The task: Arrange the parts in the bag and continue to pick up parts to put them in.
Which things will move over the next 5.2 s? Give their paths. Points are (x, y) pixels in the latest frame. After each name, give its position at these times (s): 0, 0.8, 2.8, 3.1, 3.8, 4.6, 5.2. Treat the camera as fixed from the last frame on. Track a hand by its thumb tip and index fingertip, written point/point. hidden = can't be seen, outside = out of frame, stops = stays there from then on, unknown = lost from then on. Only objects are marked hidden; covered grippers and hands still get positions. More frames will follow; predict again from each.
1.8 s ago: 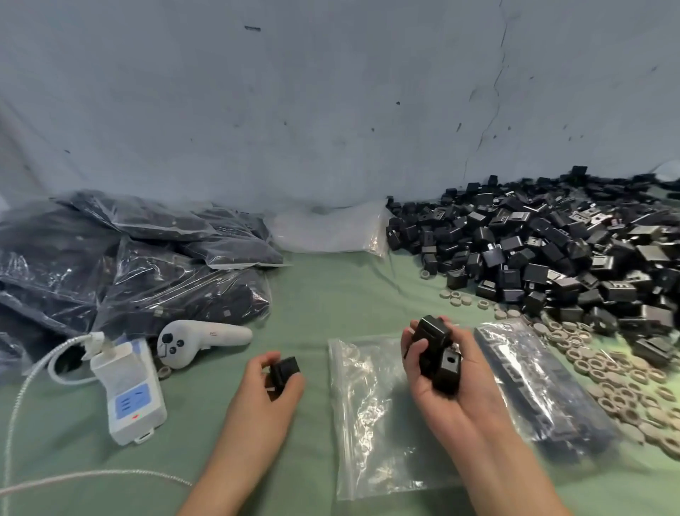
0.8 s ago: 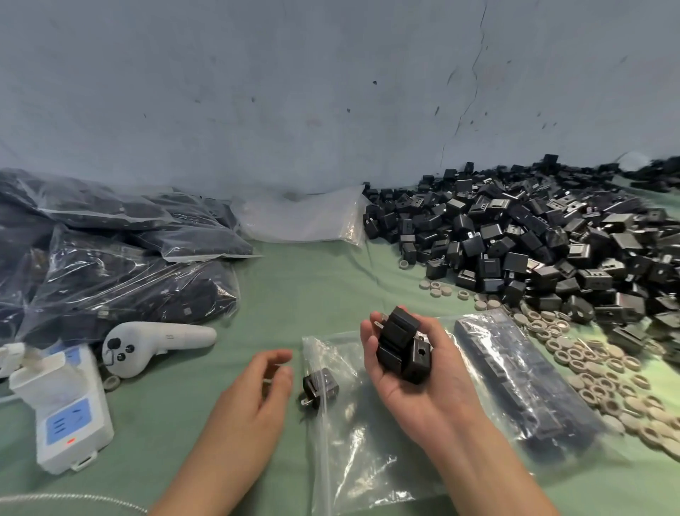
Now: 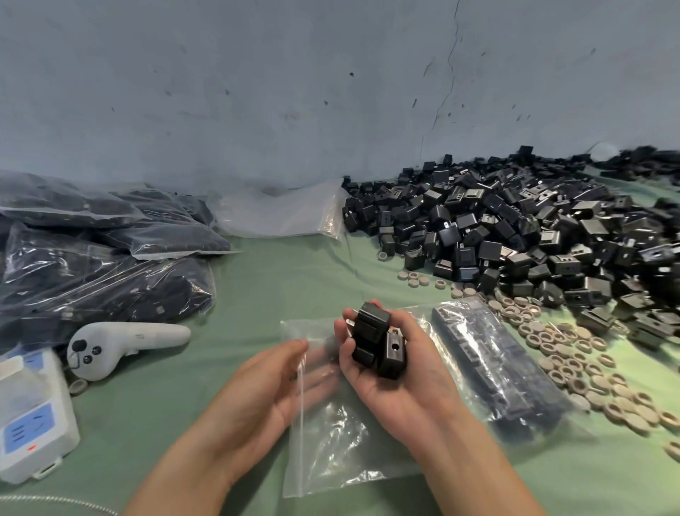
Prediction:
black plug charger: (333, 349) (351, 345) hidden (426, 323) hidden hidden hidden
black plug charger: hidden hidden hidden hidden hidden (298, 377) (295, 398)
handful of black chargers: (378, 340) (435, 324) (490, 366) (493, 357) (441, 327) (334, 369) (390, 348)
left hand: (313, 344)/(334, 347) (291, 345)/(313, 335) unknown
right hand: (371, 311)/(357, 297) (429, 295)/(410, 287) (490, 320)/(453, 313) (505, 318)/(470, 309) (438, 301)/(434, 286) (305, 353)/(310, 334) (374, 311)/(380, 298)

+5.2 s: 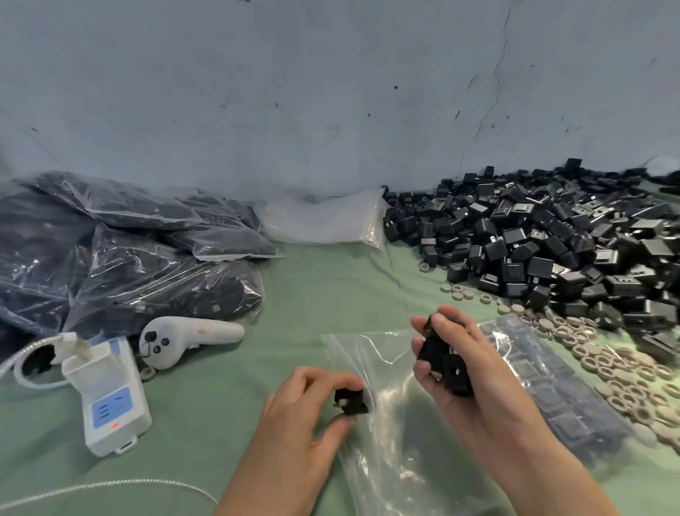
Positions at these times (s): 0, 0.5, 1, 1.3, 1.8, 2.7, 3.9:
clear zip bag with black chargers: (473, 420) (460, 420) (467, 410) (466, 407) (472, 400) (490, 422) (457, 431)
black plug charger: (351, 401) (381, 425) (430, 380) (473, 381) (490, 360) hidden hidden
black plug charger: hidden hidden hidden hidden hidden (400, 313) (351, 403)
handful of black chargers: (446, 360) (501, 342) (559, 331) (572, 336) (572, 325) (442, 331) (494, 379)
left hand: (357, 417)/(367, 382) (412, 471)/(394, 396) (443, 390)/(435, 359) (476, 391)/(474, 347) (480, 408)/(507, 382) (341, 341)/(335, 314) (355, 433)/(366, 406)
right hand: (433, 323)/(434, 310) (492, 301)/(495, 293) (559, 287)/(556, 281) (569, 291)/(571, 288) (571, 282)/(575, 280) (397, 334)/(401, 288) (466, 349)/(454, 329)

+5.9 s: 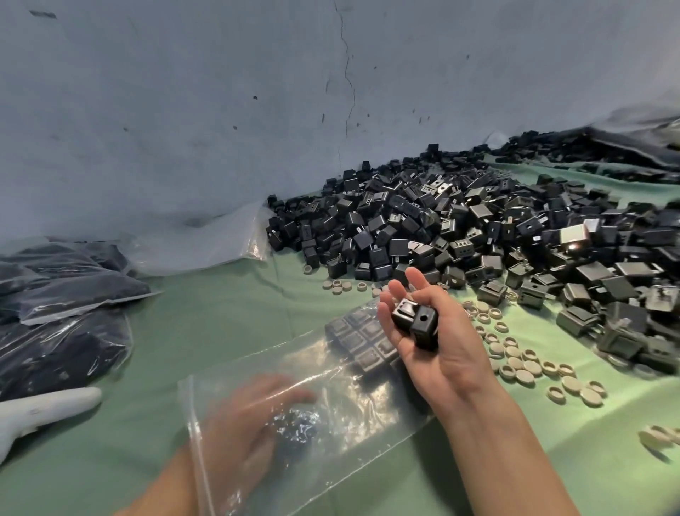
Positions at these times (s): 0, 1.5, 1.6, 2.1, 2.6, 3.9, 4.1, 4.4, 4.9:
clear zip bag with black chargers: (319, 404) (300, 432) (301, 430) (310, 434) (295, 427) (303, 425) stops
black plug charger: (406, 315) (164, 473) (157, 484) (222, 487) (269, 433) (335, 400) (347, 404) (349, 398) (364, 393)
handful of black chargers: (424, 326) (308, 374) (320, 370) (366, 363) (396, 337) (417, 322) (421, 321) (420, 321) (419, 311)
left hand: (275, 426)/(320, 406) (219, 478)/(214, 437) (229, 479)/(221, 445) (237, 482)/(241, 465) (290, 447)/(281, 427) (365, 417)/(354, 388) (372, 424)/(361, 392) (366, 425)/(353, 407) (365, 412)/(378, 406)
right hand: (405, 293)/(398, 273) (302, 334)/(273, 326) (314, 332)/(284, 323) (359, 327)/(345, 308) (389, 306)/(383, 289) (409, 296)/(403, 281) (413, 295)/(406, 281) (413, 296)/(406, 282) (420, 283)/(411, 271)

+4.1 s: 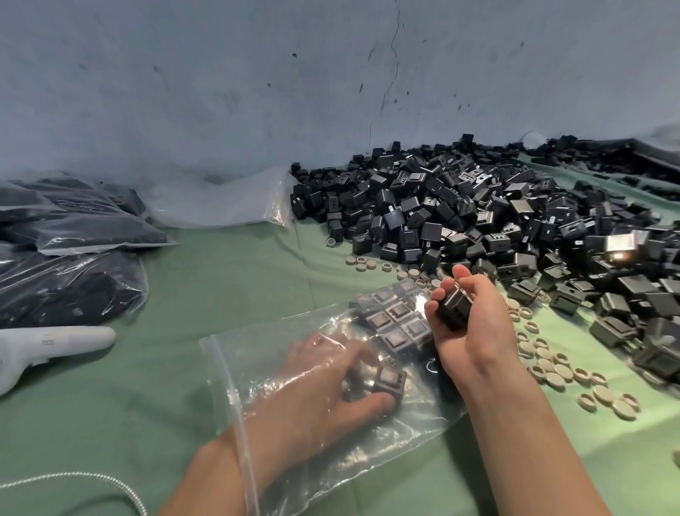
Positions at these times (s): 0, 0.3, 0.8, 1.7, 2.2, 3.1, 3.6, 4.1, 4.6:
clear zip bag with black chargers: (340, 394) (340, 393) (341, 393) (357, 405) (357, 405) (354, 396) (371, 392) (342, 396) (332, 390)
black plug charger: (389, 380) (392, 374) (410, 371) (457, 387) hidden hidden hidden hidden hidden
handful of black chargers: (456, 309) (454, 308) (456, 298) (344, 305) (180, 402) hidden hidden (412, 416) (431, 401)
left hand: (403, 404)/(390, 371) (399, 404)/(378, 385) (398, 391)/(407, 387) (178, 361)/(197, 349) (196, 410)/(193, 377) (252, 464)/(282, 438) unknown
right hand: (451, 280)/(446, 265) (451, 281)/(445, 267) (463, 269)/(454, 255) (316, 311)/(325, 270) (191, 440)/(194, 344) (257, 392)/(228, 371) (204, 383)/(176, 365) (409, 308)/(389, 296) (462, 321)/(441, 313)

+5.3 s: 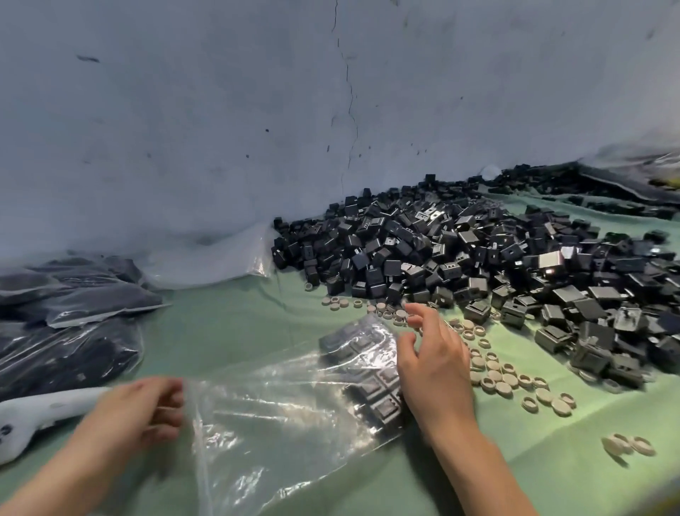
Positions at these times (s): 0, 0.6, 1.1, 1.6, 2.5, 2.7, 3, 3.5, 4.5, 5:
black plug charger: hidden hidden hidden (403, 279) (161, 323) (104, 427) (148, 390) (149, 400) (148, 382) (170, 426)
bunch of black chargers: hidden hidden hidden (433, 291) (376, 319) (362, 321) (365, 329) (452, 323) (416, 323) (331, 329)
left hand: (176, 388)/(188, 395) (411, 291)/(381, 257) (412, 286)/(402, 263) (409, 286)/(408, 264) (158, 313)/(168, 314) (102, 406)/(124, 391) (151, 377)/(148, 367) (157, 390)/(155, 377) (153, 369)/(158, 357) (179, 413)/(185, 412)
right hand: (405, 331)/(400, 307) (424, 286)/(441, 255) (419, 283)/(433, 257) (424, 280)/(434, 257) (376, 283)/(365, 281) (361, 283)/(348, 282) (369, 294)/(365, 290) (439, 298)/(451, 279) (410, 303)/(407, 288) (317, 311)/(312, 291)

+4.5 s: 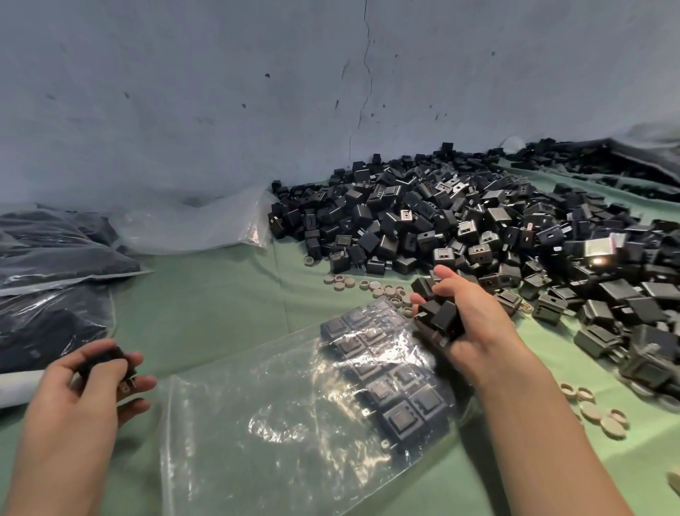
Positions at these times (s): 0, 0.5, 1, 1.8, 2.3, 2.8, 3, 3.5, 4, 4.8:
clear zip bag with black chargers: (308, 420) (308, 420) (302, 428) (293, 442) (298, 439) (298, 436) (297, 437) (299, 432) (295, 423) (298, 421)
black plug charger: (107, 371) (136, 425) (213, 403) (257, 396) (303, 358) (301, 370) (284, 381) (277, 379) (289, 378) (269, 378)
bunch of black chargers: (437, 313) (337, 316) (332, 311) (350, 312) (368, 311) (374, 317) stops
left hand: (116, 355)/(120, 343) (148, 408)/(156, 407) (220, 423)/(232, 384) (252, 439)/(269, 412) (290, 403)/(295, 387) (309, 415)/(323, 400) (301, 420)/(314, 411) (304, 438)/(306, 435) (294, 414)/(310, 403) (284, 431)/(293, 436)
right hand: (431, 290)/(429, 272) (322, 295)/(317, 269) (316, 289)/(312, 264) (337, 292)/(336, 268) (354, 288)/(356, 266) (363, 293)/(362, 270) (364, 292)/(365, 271) (361, 292)/(361, 270) (366, 287)/(365, 265) (361, 287)/(361, 264)

